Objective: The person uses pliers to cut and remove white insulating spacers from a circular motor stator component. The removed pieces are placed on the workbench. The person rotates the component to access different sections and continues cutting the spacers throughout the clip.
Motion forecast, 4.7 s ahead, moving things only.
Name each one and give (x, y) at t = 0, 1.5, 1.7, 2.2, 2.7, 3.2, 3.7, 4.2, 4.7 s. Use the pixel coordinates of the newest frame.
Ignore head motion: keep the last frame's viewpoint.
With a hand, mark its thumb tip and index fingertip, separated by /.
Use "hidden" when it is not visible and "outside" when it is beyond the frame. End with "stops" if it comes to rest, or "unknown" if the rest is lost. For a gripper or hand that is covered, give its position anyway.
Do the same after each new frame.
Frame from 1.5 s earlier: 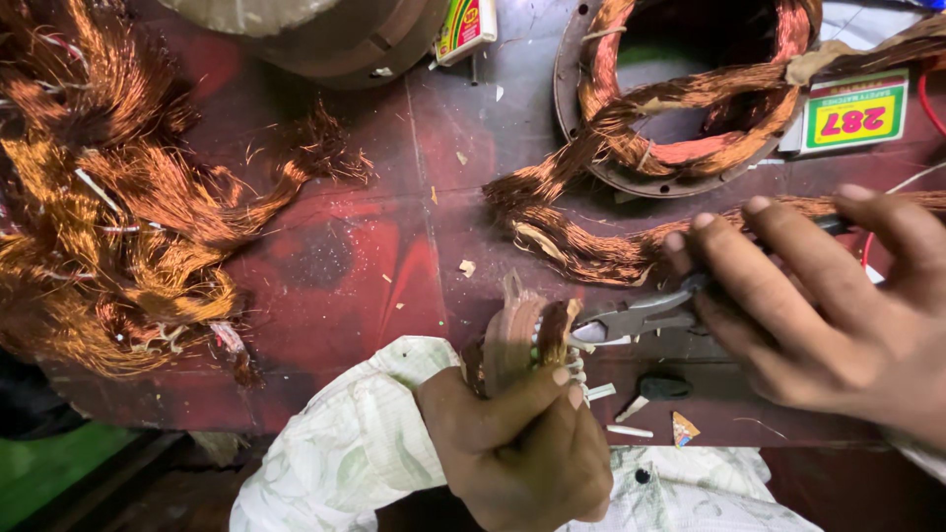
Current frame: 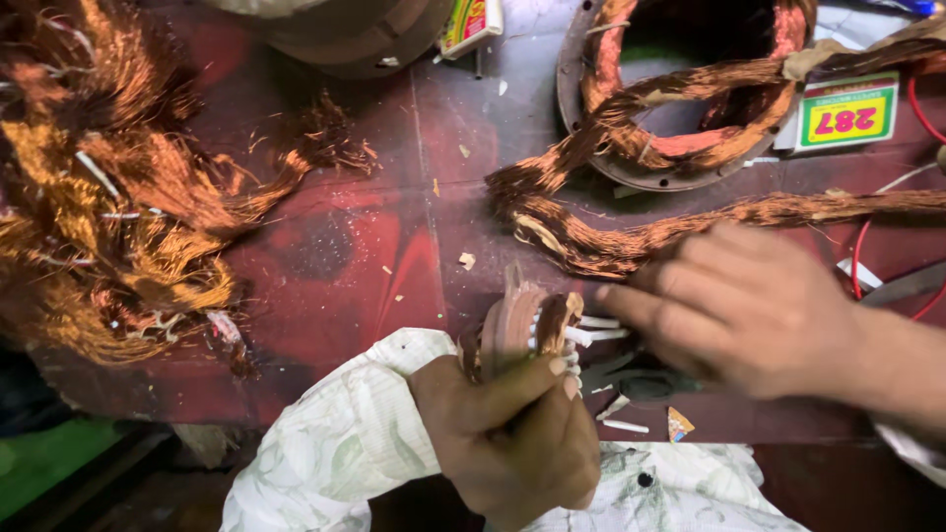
small circular motor stator: (523, 337) (503, 326) (497, 317) (522, 331) (510, 345) (503, 342) (505, 338) (506, 346) (519, 351)
cutting pliers with a teal grip: (673, 355) (668, 362) (660, 357) (659, 367) (659, 367) (656, 369) (710, 364) (682, 338) (664, 318)
left hand: (546, 379)/(537, 391) (542, 401)/(523, 380) (519, 410)/(514, 386) (531, 421)/(539, 388) (524, 438)/(520, 398) (526, 465)/(526, 409) (529, 448)/(537, 395) (582, 477)/(576, 487) (566, 417)/(582, 455)
right hand: (650, 322)/(606, 284) (665, 380)/(662, 361) (642, 361)/(622, 343) (638, 345)/(564, 314) (644, 354)/(574, 327) (681, 412)/(665, 342) (792, 408)/(772, 358) (740, 361)/(713, 312) (697, 307)/(670, 267)

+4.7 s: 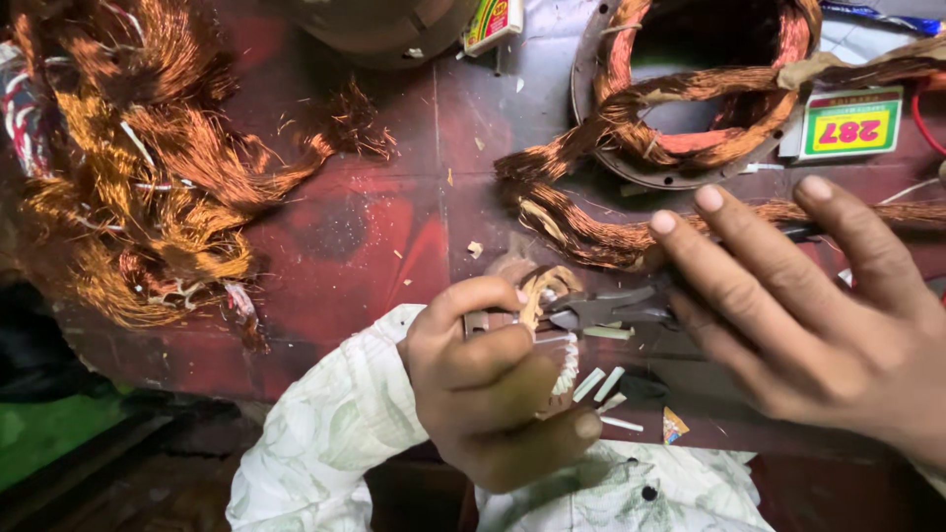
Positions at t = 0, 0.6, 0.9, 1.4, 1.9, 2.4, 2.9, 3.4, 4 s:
small circular motor stator: (523, 325) (518, 322) (521, 322) (524, 332) (524, 339) (535, 338) (543, 342) (542, 330) (545, 323)
cutting pliers with a teal grip: (665, 300) (667, 303) (663, 297) (688, 368) (669, 338) (708, 328) stops
left hand: (564, 394)/(577, 424) (541, 406)/(552, 388) (545, 405)/(554, 369) (506, 497)/(553, 350) (518, 454)/(544, 342) (534, 442)/(550, 344) outside/(551, 440) (466, 286)/(493, 202) (544, 296)/(582, 228)
right hand: (700, 298)/(676, 258) (696, 319)/(673, 253) (702, 303)/(676, 265) (737, 365)/(700, 326) (740, 355)/(671, 311) (711, 387)/(691, 306) (562, 414)/(554, 366) (615, 394)/(581, 348) (613, 375)/(571, 328)

